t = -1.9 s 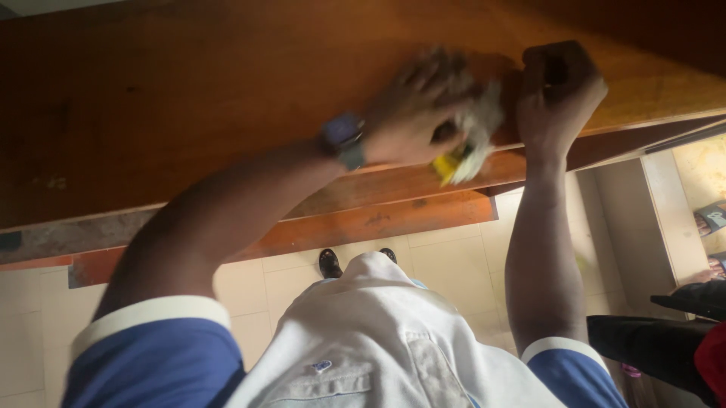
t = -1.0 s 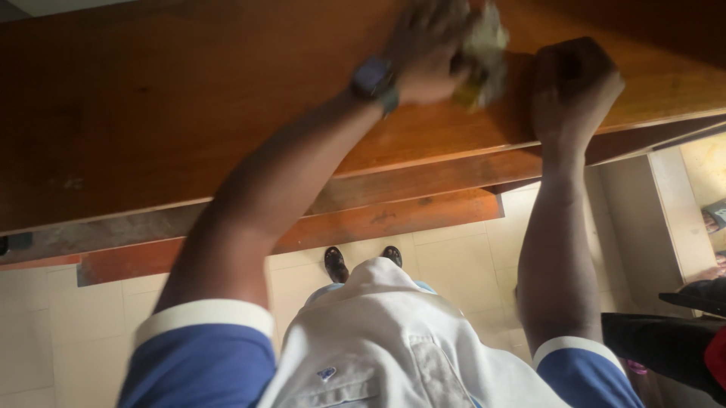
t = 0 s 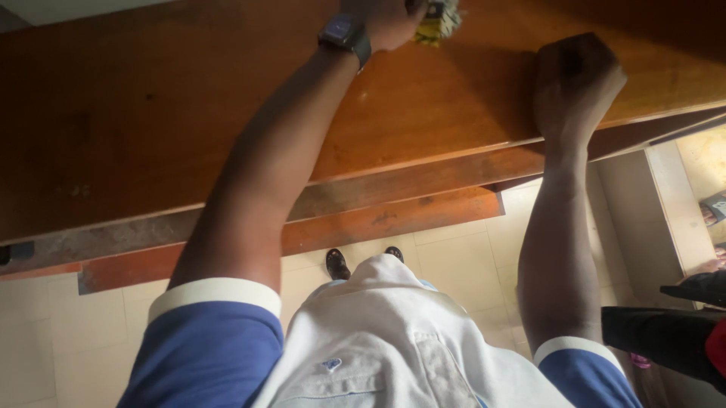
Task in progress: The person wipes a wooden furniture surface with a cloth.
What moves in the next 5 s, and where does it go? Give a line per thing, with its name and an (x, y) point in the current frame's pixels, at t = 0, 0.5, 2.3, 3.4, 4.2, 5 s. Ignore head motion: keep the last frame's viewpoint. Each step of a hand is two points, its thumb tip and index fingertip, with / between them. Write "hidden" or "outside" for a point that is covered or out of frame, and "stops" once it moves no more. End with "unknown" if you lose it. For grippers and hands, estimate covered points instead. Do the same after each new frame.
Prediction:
yellow and cream patterned cloth: (437, 19) (397, 148) (387, 24) (373, 28) (360, 137) (376, 87)
left hand: (425, 5)/(416, 3) (393, 164)/(414, 114) (379, 4)/(363, 9) (363, 19)/(355, 10) (356, 146)/(368, 90) (364, 92)/(357, 39)

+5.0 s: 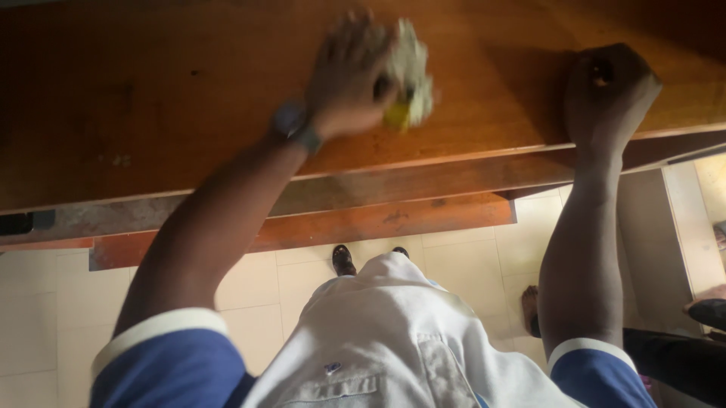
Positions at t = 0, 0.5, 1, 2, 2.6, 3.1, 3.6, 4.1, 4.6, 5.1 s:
yellow and cream patterned cloth: (405, 77) (366, 112) (381, 19) (372, 21) (408, 148) (418, 26) (449, 121) (460, 81) (457, 53) (400, 108)
left hand: (393, 81)/(391, 27) (359, 120)/(375, 66) (373, 7)/(366, 1) (363, 1)/(351, 14) (406, 163)/(420, 103) (414, 14)/(406, 7) (446, 133)/(452, 70) (453, 91)/(464, 37) (446, 60)/(437, 20) (365, 133)/(342, 62)
right hand: (599, 73)/(588, 77) (602, 78)/(595, 86) (606, 67)/(603, 80) (608, 75)/(602, 85) (604, 80)/(597, 84) (603, 73)/(599, 87) (597, 71)/(593, 83) (598, 69)/(591, 68) (468, 63)/(471, 30) (414, 130)/(402, 87)

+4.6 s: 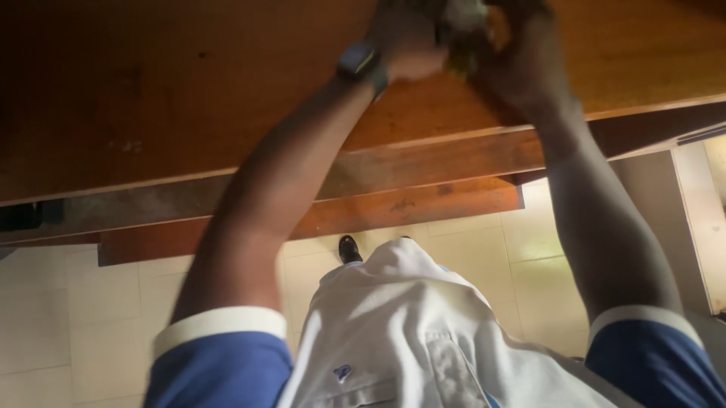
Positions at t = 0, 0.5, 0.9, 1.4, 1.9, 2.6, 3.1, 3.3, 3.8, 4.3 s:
yellow and cream patterned cloth: (463, 29) (407, 86) (430, 4) (438, 83) (483, 21) (461, 79) (437, 12) outside (411, 93) (386, 6)
left hand: (451, 37)/outside (371, 113)/(346, 40) (377, 119)/(357, 53) (376, 122)/(354, 59) (377, 123)/(354, 59) (378, 122)/(356, 60) (379, 123)/(355, 60) (383, 118)/(360, 54) (371, 107)/(358, 60) (367, 104)/(361, 60)
right hand: (475, 37)/(478, 2) (422, 108)/(409, 64) (421, 75)/(410, 33) (439, 118)/(428, 72) (480, 34)/outside (462, 116)/(451, 71) (439, 10)/(435, 0) (419, 0)/(414, 6) (414, 132)/(401, 85) outside

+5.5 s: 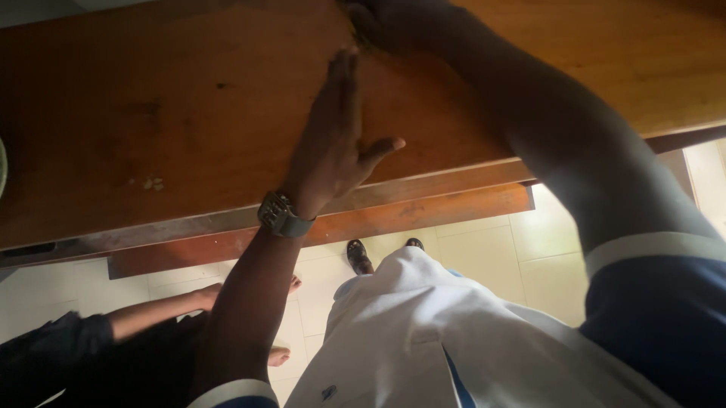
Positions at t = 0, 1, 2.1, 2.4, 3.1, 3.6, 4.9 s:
yellow and cream patterned cloth: (357, 25) (431, 7) (505, 12) (459, 5) (534, 49) (476, 14) (403, 48)
left hand: (404, 146)/(350, 53) (398, 145)/(346, 58) (390, 147)/(341, 59) (393, 143)/(344, 57) (391, 146)/(344, 59) (392, 143)/(342, 58) (402, 131)/(355, 43)
right hand: (353, 15)/(350, 11) (422, 14)/outside (489, 7)/(487, 20) (449, 38)/(444, 15) (514, 101)/(504, 62) (470, 13)/(469, 11) (376, 109)/(373, 44)

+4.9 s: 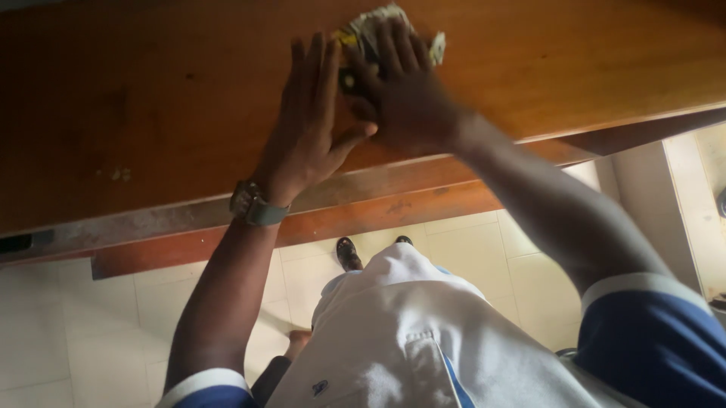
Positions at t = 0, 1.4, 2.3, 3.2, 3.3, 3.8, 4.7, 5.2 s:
yellow and cream patterned cloth: (379, 48) (401, 91) (375, 21) (324, 18) (336, 22) (409, 114) (448, 52) (441, 41)
left hand: (377, 130)/(328, 42) (422, 125)/(422, 63) (405, 42)/(383, 8) (328, 7)/(326, 15) (341, 5)/(333, 18) (420, 148)/(428, 88) (469, 94)/(465, 32) (447, 52)/(458, 8)
right hand: (354, 108)/(349, 44) (495, 58)/(498, 35) (498, 51)/(501, 32) (504, 53)/(510, 39) (505, 53)/(509, 37) (501, 58)/(507, 42) (526, 48)/(526, 40) (550, 63)/(545, 48)

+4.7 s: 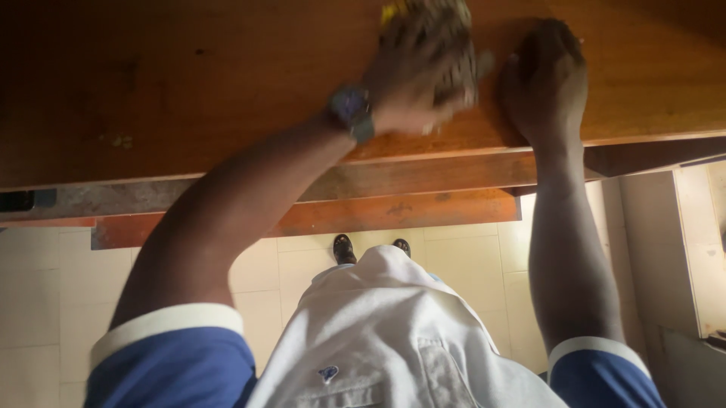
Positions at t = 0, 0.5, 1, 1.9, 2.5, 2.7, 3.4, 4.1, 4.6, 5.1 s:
yellow and cream patterned cloth: (447, 54) (441, 44) (498, 35) (506, 44) (512, 51) (508, 21) (496, 104) (500, 39) (423, 77) hidden
left hand: (464, 98)/(464, 37) (446, 55)/(461, 13) (503, 64)/(502, 37) unknown
right hand: (523, 58)/(524, 51) (543, 74)/(539, 59) (593, 48)/(587, 55) (602, 56)/(591, 49) (611, 64)/(601, 72) (616, 62)/(601, 71) (636, 62)/(649, 54) (595, 77)/(605, 59) (548, 84)/(580, 33) (530, 52)/outside

